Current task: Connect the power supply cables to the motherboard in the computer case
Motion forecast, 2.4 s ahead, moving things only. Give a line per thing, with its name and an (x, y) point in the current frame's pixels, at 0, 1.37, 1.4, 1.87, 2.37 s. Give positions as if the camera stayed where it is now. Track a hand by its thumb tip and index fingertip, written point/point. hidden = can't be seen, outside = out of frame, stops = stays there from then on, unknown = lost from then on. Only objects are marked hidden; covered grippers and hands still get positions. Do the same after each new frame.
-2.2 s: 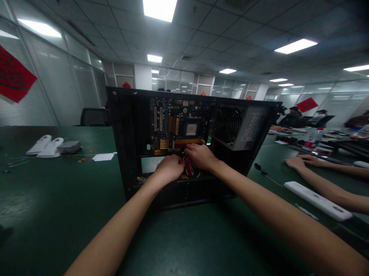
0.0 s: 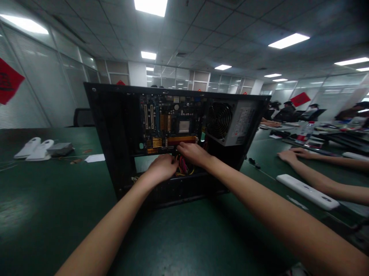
left hand: (177, 161)/(175, 170) (179, 160)/(178, 169) (179, 161)/(178, 169) (181, 162)/(184, 165) (185, 160)/(183, 162)
right hand: (183, 151)/(179, 151) (189, 152)/(187, 151) (189, 152)/(188, 151) (192, 151)/(191, 151) (194, 151)/(192, 150)

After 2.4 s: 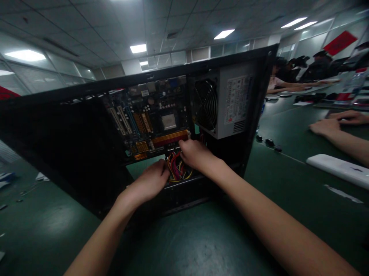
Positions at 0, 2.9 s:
multicolored power cable bundle with wide black connector: (177, 165) (158, 167)

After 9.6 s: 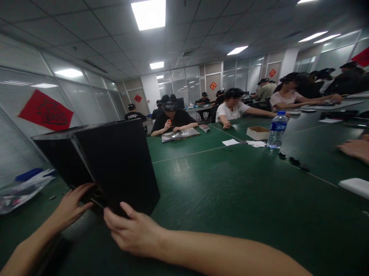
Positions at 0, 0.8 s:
right hand: (118, 237)/(112, 225) (158, 206)/(162, 208)

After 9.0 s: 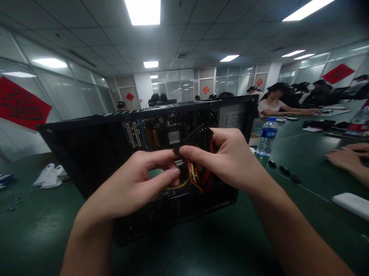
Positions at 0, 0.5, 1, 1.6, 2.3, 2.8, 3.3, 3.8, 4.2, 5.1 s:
multicolored power cable bundle with wide black connector: (199, 157) (205, 155) (202, 165) (204, 169) (196, 166) (193, 164) (192, 166) (196, 174) (198, 168) (191, 172)
left hand: (179, 171)/(186, 164) (184, 166)/(184, 145) (187, 164)/(189, 154) (201, 175)/(204, 156) (193, 179)/(198, 156) (187, 175)/(194, 152) (185, 177)/(188, 151) (208, 193)/(199, 155) (214, 185)/(203, 149) (200, 191)/(192, 163)
right hand: (181, 151)/(189, 158) (189, 152)/(191, 152) (199, 131)/(190, 145) (202, 130)/(189, 145) (199, 184)/(178, 135) (193, 181)/(173, 141) (193, 179)/(171, 146) (204, 187)/(169, 141) (208, 179)/(171, 132) (201, 184)/(170, 153)

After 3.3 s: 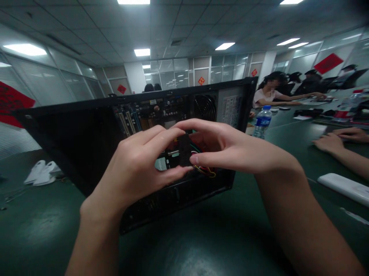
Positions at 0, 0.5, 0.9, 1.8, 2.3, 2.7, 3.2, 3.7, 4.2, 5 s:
multicolored power cable bundle with wide black connector: (189, 152) (194, 158) (196, 151) (189, 156) (182, 154) (184, 154) (189, 157) (191, 164) (182, 160) (179, 158)
left hand: (183, 163)/(185, 136) (206, 177)/(197, 138) (213, 168)/(201, 131) (198, 175)/(189, 148) (192, 171)/(180, 137) (192, 174)/(185, 139) (207, 181)/(200, 135) (201, 185)/(199, 145) (198, 180)/(189, 139) (168, 146)/(170, 145)
right hand: (191, 163)/(167, 132) (203, 169)/(165, 125) (207, 161)/(166, 116) (199, 166)/(166, 137) (194, 170)/(159, 126) (195, 171)/(160, 124) (199, 172)/(159, 113) (202, 181)/(156, 123) (192, 172)/(158, 124) (172, 149)/(164, 146)

